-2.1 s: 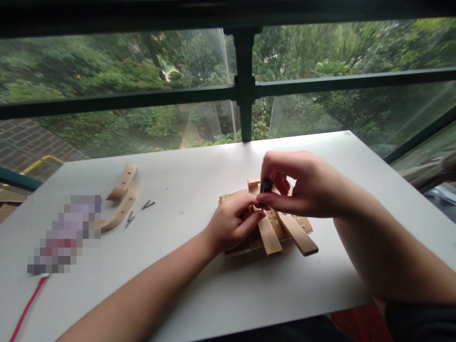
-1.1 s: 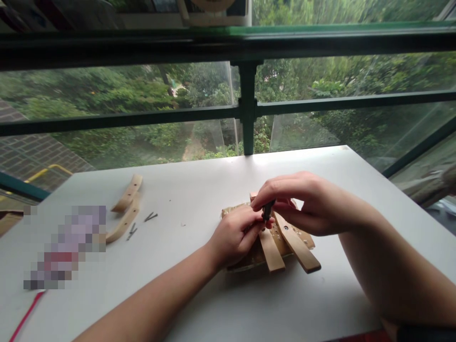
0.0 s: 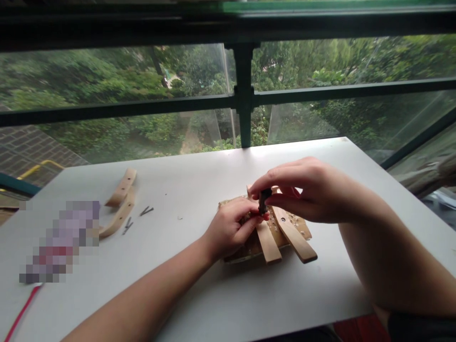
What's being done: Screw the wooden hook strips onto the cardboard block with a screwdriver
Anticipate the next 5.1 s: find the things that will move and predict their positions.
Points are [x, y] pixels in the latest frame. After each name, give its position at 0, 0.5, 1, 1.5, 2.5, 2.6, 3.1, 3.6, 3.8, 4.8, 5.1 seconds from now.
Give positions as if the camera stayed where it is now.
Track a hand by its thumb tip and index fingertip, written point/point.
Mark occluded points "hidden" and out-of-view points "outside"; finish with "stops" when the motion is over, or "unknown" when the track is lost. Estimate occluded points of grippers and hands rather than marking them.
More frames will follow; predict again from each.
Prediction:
left hand: [260, 217]/[266, 219] [261, 218]/[263, 217] [260, 220]/[266, 219] [253, 232]/[266, 217] [262, 218]/[267, 219] [261, 218]/[267, 219] [263, 217]/[262, 215] [265, 218]/[273, 219] [262, 217]/[266, 219] stops
right hand: [270, 202]/[255, 197] [259, 209]/[264, 196] [279, 198]/[255, 205] [273, 197]/[259, 194] [281, 199]/[262, 201] [279, 199]/[265, 196] [253, 196]/[277, 194] [273, 204]/[268, 201] [263, 204]/[272, 199] [263, 210]/[263, 203] [278, 202]/[265, 200]

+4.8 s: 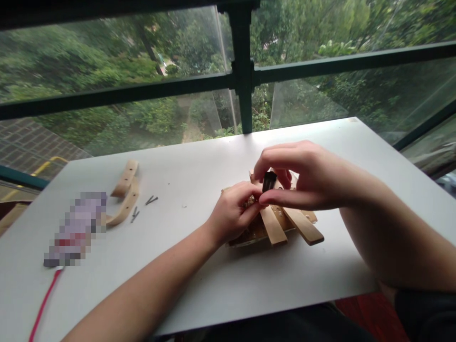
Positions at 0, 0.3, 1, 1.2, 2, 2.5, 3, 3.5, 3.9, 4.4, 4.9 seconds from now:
black-handled screwdriver: [269, 182] [273, 186] [271, 181] [270, 186] [271, 179] [261, 184] [272, 180] [267, 193] stops
left hand: [266, 201]/[266, 199] [264, 201]/[269, 203] [267, 200]/[270, 201] [261, 203]/[268, 200] [259, 220]/[270, 195] [265, 203]/[262, 204] [266, 202]/[273, 202] [269, 204]/[272, 203] [269, 205]/[268, 204] [270, 207]/[274, 205] [271, 205]/[268, 202]
right hand: [267, 194]/[267, 186] [283, 185]/[269, 183] [255, 178]/[287, 177] [280, 185]/[261, 190] [264, 185]/[265, 181] [251, 196]/[256, 187] [267, 189]/[274, 181] [283, 196]/[256, 194] [260, 200]/[263, 190] [272, 195]/[262, 191] [275, 201]/[260, 187]

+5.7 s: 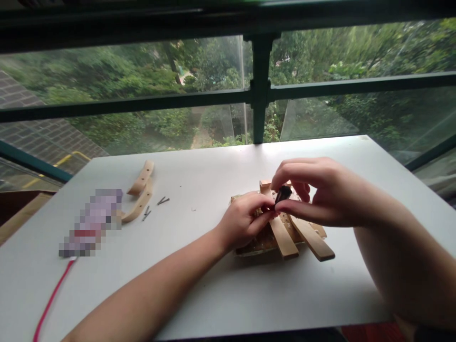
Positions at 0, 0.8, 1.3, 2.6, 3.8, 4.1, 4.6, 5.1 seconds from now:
left hand: [275, 213]/[277, 210] [271, 212]/[274, 207] [276, 214]/[277, 211] [248, 201]/[252, 200] [248, 204]/[253, 204] [246, 204]/[252, 203] [246, 204]/[251, 203] [248, 205]/[254, 205]
right hand: [284, 206]/[281, 198] [272, 196]/[293, 195] [290, 207]/[276, 202] [286, 215]/[281, 209] [272, 214]/[272, 209] [290, 214]/[274, 213] [268, 206]/[284, 199] [288, 211]/[275, 210]

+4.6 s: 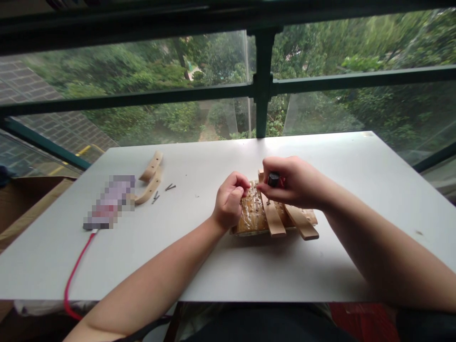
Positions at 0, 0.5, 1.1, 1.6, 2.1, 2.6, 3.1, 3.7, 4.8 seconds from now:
black-handled screwdriver: [273, 181] [278, 186] [273, 184] [277, 189] [278, 187] [278, 183] [275, 184] [278, 182] [284, 208]
curved wooden hook strip: [152, 166] [152, 166] [152, 166] [152, 166] [149, 165] [153, 163] [172, 171] [210, 186] [254, 205]
left hand: [243, 191]/[248, 190] [245, 191]/[251, 192] [160, 181]/[156, 182] [155, 178]/[148, 184] [158, 163]/[150, 174] [162, 166]/[153, 172] unknown
right hand: [261, 190]/[276, 185] [279, 195]/[268, 194] [264, 193]/[266, 193] [272, 196]/[268, 198] [268, 196]/[273, 194] [264, 186]/[281, 191] [278, 194]/[268, 190] [265, 189]/[281, 188] [277, 223]/[263, 216]

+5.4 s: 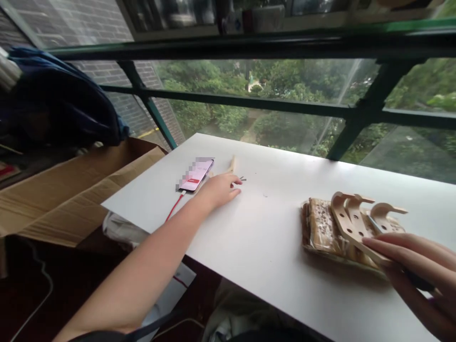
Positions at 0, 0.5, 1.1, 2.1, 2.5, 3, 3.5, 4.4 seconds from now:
black-handled screwdriver: [396, 250] [382, 256] [393, 240] [394, 242] [383, 238] [377, 247] [387, 234] [396, 238]
curved wooden hook strip: [353, 230] [342, 233] [350, 229] [355, 235] [352, 236] [347, 239] [351, 233] [356, 235]
left hand: [238, 188]/[240, 184] [245, 177]/[245, 178] [251, 170]/[247, 171] [345, 216]/[346, 214] [339, 226]/[350, 223] [339, 225]/[352, 223] [334, 220]/[344, 216] [337, 216]/[343, 214]

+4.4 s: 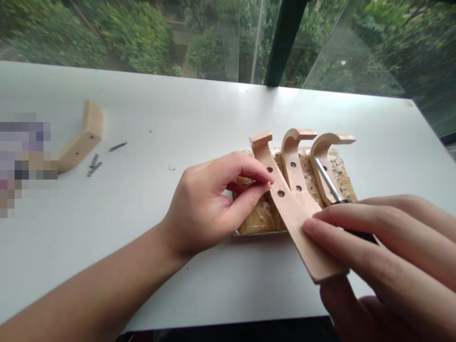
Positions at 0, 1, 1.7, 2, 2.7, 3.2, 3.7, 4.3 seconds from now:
black-handled screwdriver: [343, 205] [321, 219] hidden [389, 171] [389, 164] [367, 175] [370, 172] [340, 166]
curved wooden hook strip: [291, 209] [282, 220] stops
small metal screw: [270, 184] hidden [279, 200] [280, 200] [282, 202] [283, 202] [286, 204] hidden
left hand: [264, 188]/[272, 181] [270, 212]/[296, 213] [273, 203]/[279, 190] [276, 203]/[281, 193] [276, 200]/[281, 196] [276, 201]/[282, 197] [279, 204]/[282, 202] [280, 203]/[281, 204]
right hand: [321, 265]/[307, 235] [323, 280]/[308, 269] unknown

